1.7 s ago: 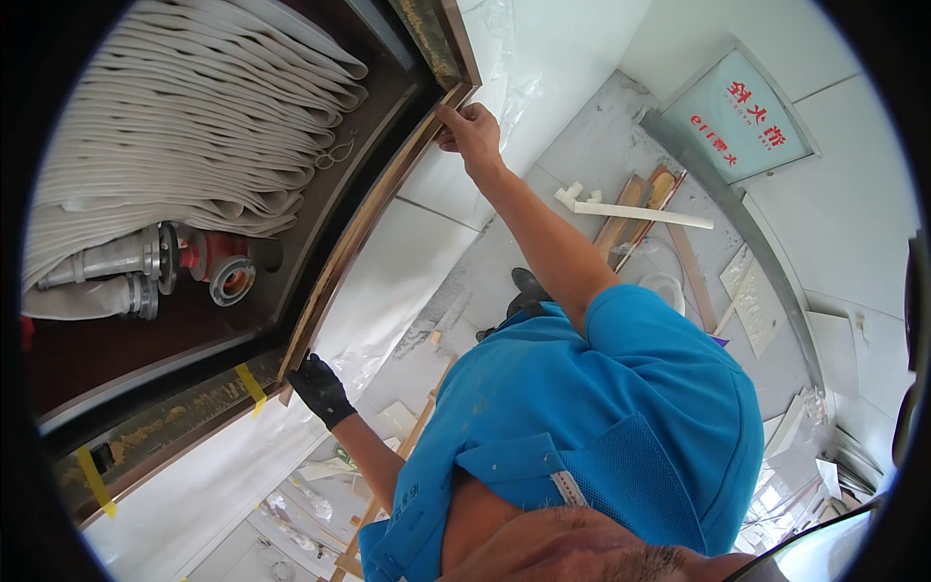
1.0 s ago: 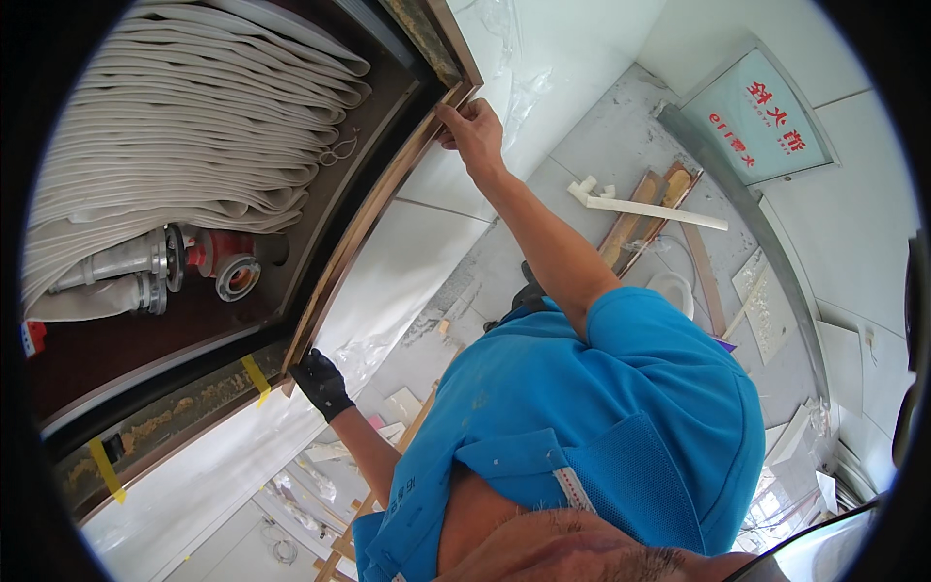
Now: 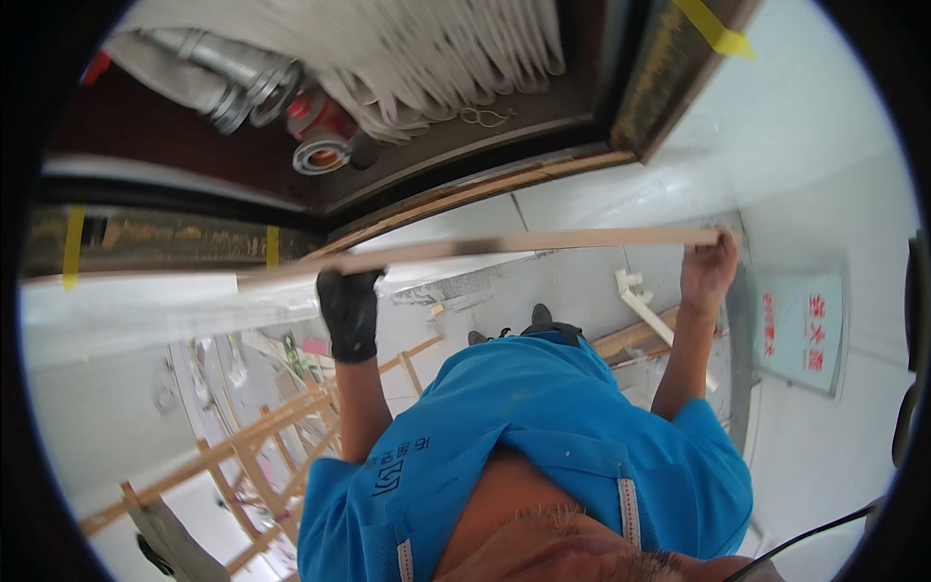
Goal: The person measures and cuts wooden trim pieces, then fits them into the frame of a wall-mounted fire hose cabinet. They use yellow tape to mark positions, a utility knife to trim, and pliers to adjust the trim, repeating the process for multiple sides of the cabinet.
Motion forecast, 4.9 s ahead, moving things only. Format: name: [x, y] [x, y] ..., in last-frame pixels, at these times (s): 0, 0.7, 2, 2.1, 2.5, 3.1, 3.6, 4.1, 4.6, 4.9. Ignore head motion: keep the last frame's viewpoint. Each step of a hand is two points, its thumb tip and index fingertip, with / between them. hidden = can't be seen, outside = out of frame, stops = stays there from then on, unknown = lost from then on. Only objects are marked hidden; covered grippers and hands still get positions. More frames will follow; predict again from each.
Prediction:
short bronze trim strip: [487, 246] [498, 113] [457, 50] [458, 49] [456, 63] [462, 68] [453, 63] [471, 57] stops
left hand: [318, 270]/[336, 263] [365, 184]/[376, 172] [368, 162]/[380, 148] [373, 161]/[384, 147] [360, 156]/[373, 145] [355, 159]/[365, 143] [365, 153]/[380, 143] [388, 153]/[407, 145] [624, 77]/[628, 69] [663, 98]/[648, 80]
right hand: [733, 246]/[724, 229] [687, 78]/[667, 71] outside outside outside [546, 1]/[541, 1] outside/[530, 2] [643, 48]/[649, 41] [753, 35]/[763, 34] [738, 40]/[755, 42]

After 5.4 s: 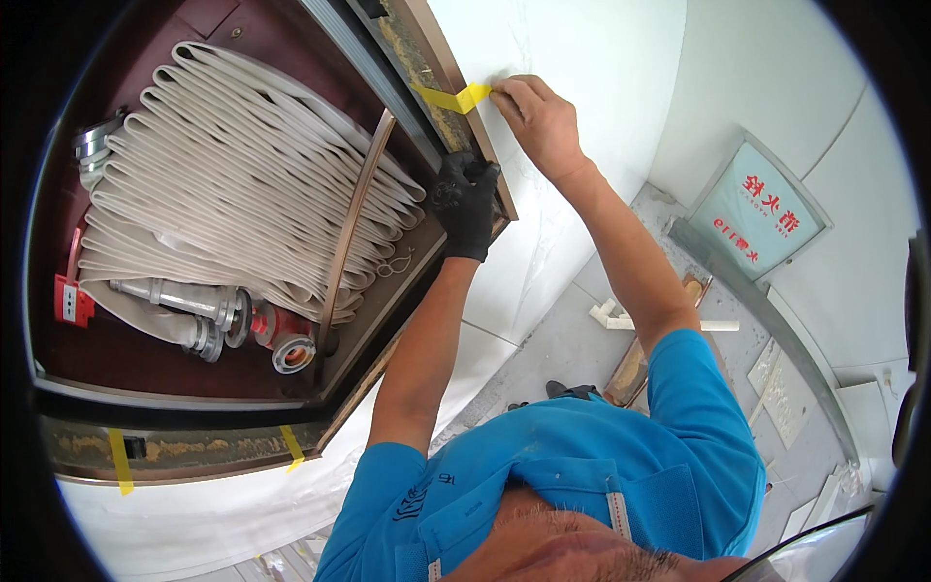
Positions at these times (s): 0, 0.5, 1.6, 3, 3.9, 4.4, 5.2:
long bronze trim strip: [444, 58] [444, 58] outside [269, 295] outside hidden outside
piece of yellow tape: [455, 99] [453, 98] [390, 165] [480, 88] hidden hidden hidden
left hand: [497, 169]/[475, 164] [497, 166]/[473, 158] [498, 166]/[483, 163] [441, 301]/[429, 294] outside outside outside
right hand: [493, 97]/[502, 87] [492, 100]/[503, 93] [425, 198]/[409, 187] [511, 72]/[523, 46] [426, 534]/[420, 538] outside outside

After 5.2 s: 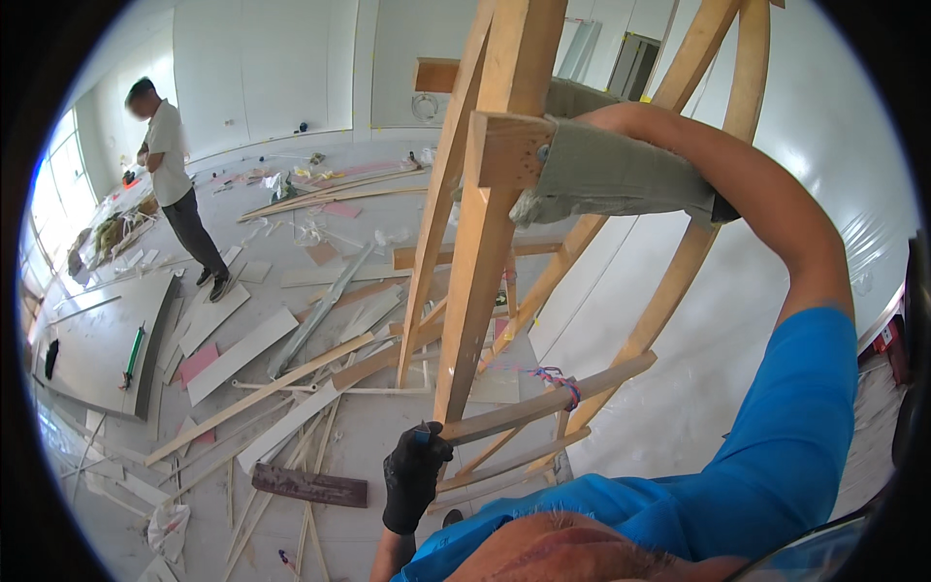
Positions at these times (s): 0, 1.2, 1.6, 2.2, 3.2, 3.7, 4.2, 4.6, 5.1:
long bronze trim strip: [425, 434] [564, 426] [650, 466] [677, 578] outside outside outside hidden hidden
yellow and green tin snips: hidden [650, 71] [743, 395] outside outside outside outside outside outside
left hand: [434, 443]/[432, 429] [600, 408]/[606, 387] [676, 484]/[686, 444] outside outside outside outside outside outside
right hand: [549, 167]/[541, 163] outside unknown

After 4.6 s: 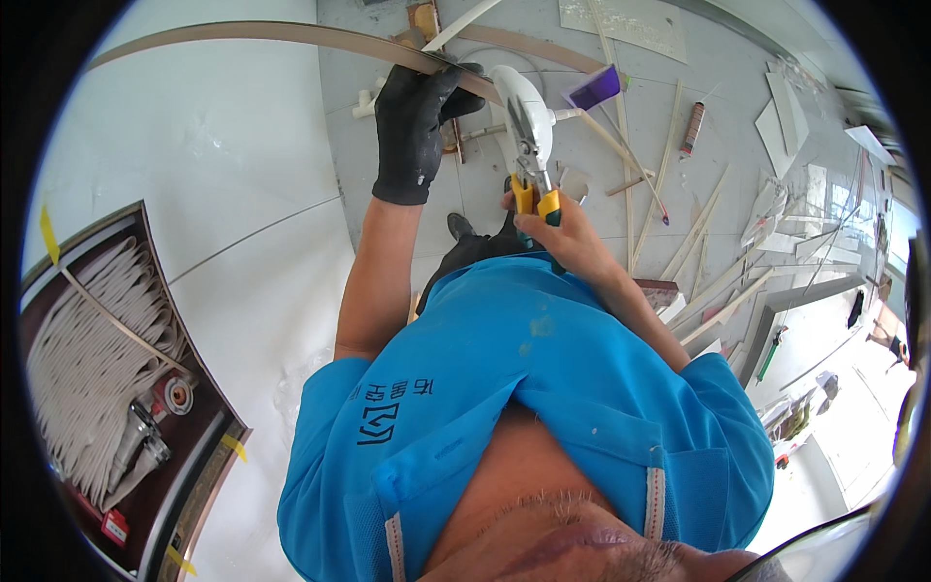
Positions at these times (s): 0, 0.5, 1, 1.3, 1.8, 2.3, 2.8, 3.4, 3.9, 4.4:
long bronze trim strip: [327, 36] [351, 22] [360, 17] [364, 16] [362, 18] [364, 23] [368, 25] [365, 27] [393, 21] [454, 11]
yellow and green tin snips: [532, 178] [522, 174] [520, 172] [522, 171] [521, 171] [521, 174] [524, 177] [525, 179] [556, 165] [577, 155]
left hand: [449, 73]/[453, 58] [457, 71]/[462, 62] [468, 72]/[469, 64] [473, 73]/[475, 67] [471, 73]/[474, 62] [471, 78]/[470, 68] [474, 79]/[473, 68] [472, 78]/[472, 67] [473, 78]/[479, 71] [471, 52]/[497, 36]
right hand: [522, 217]/[515, 192] [508, 216]/[502, 201] [507, 214]/[503, 201] [508, 214]/[502, 200] [505, 212]/[502, 202] [506, 210]/[508, 207] [509, 209]/[513, 205] [508, 205]/[512, 207] [533, 187]/[528, 185] [551, 175]/[541, 171]

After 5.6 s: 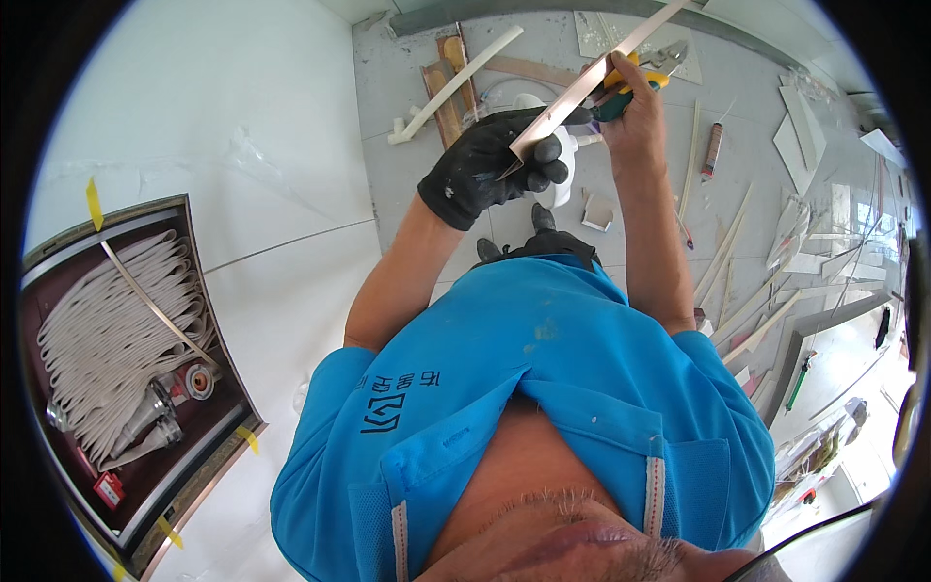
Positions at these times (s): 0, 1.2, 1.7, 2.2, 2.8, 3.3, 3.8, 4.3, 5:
long bronze trim strip: [589, 80] [482, 109] [444, 112] [303, 168] [268, 374] [285, 391] [298, 379] [304, 367] [290, 374]
yellow and green tin snips: [637, 77] [518, 92] [485, 89] [268, 140] [179, 287] [213, 274] [218, 279] [220, 268] [222, 280]
left hand: [517, 113]/[562, 117] [385, 31]/[396, 33] [313, 55]/[330, 52] [397, 187]/[374, 162] [286, 359]/[279, 353] [312, 375]/[310, 374] [321, 368]/[319, 365] [332, 361]/[331, 359] [316, 365]/[314, 359]
right hand: [621, 59]/[610, 59] [498, 127]/[502, 103] [471, 128]/[474, 112] [274, 183]/[267, 164] [188, 292]/[175, 291] [215, 262]/[203, 266] [222, 271]/[211, 273] [225, 262]/[214, 269] [223, 270]/[213, 276]

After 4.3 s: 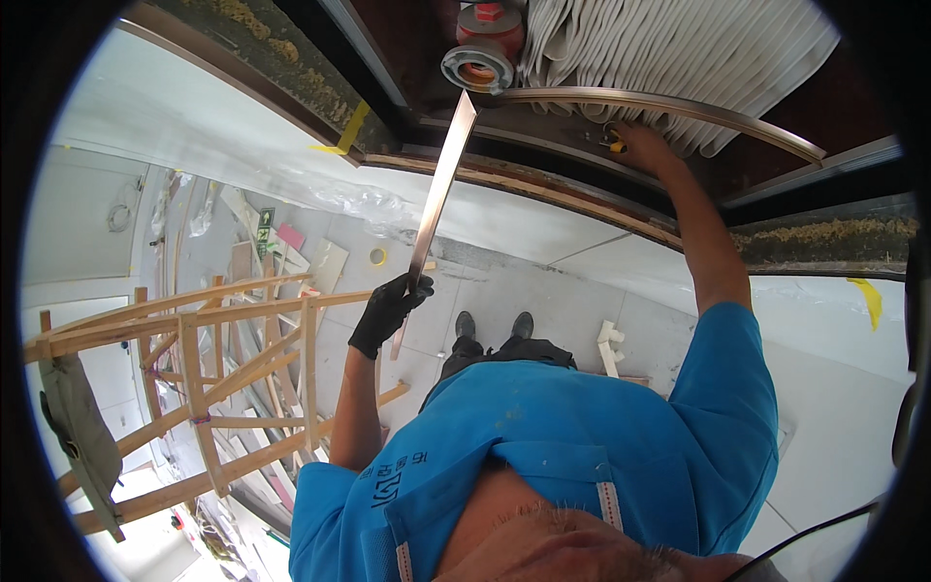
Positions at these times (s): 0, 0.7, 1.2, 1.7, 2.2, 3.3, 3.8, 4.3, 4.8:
long bronze trim strip: [426, 233] [426, 221] [549, 314] [850, 216] hidden [906, 250] [889, 250] [871, 250] [854, 217]
yellow and green tin snips: [611, 140] [600, 142] [632, 159] stops
left hand: [422, 295]/[425, 284] [424, 281]/[433, 271] [520, 298]/[541, 293] unknown
right hand: [614, 156]/[615, 128] [607, 158]/[610, 132] [580, 337]/[599, 314] [696, 317]/[709, 311] [796, 248]/[802, 250] [811, 244]/[822, 257] [847, 293]/[850, 295] [802, 247]/[812, 264] [803, 246]/[812, 266]

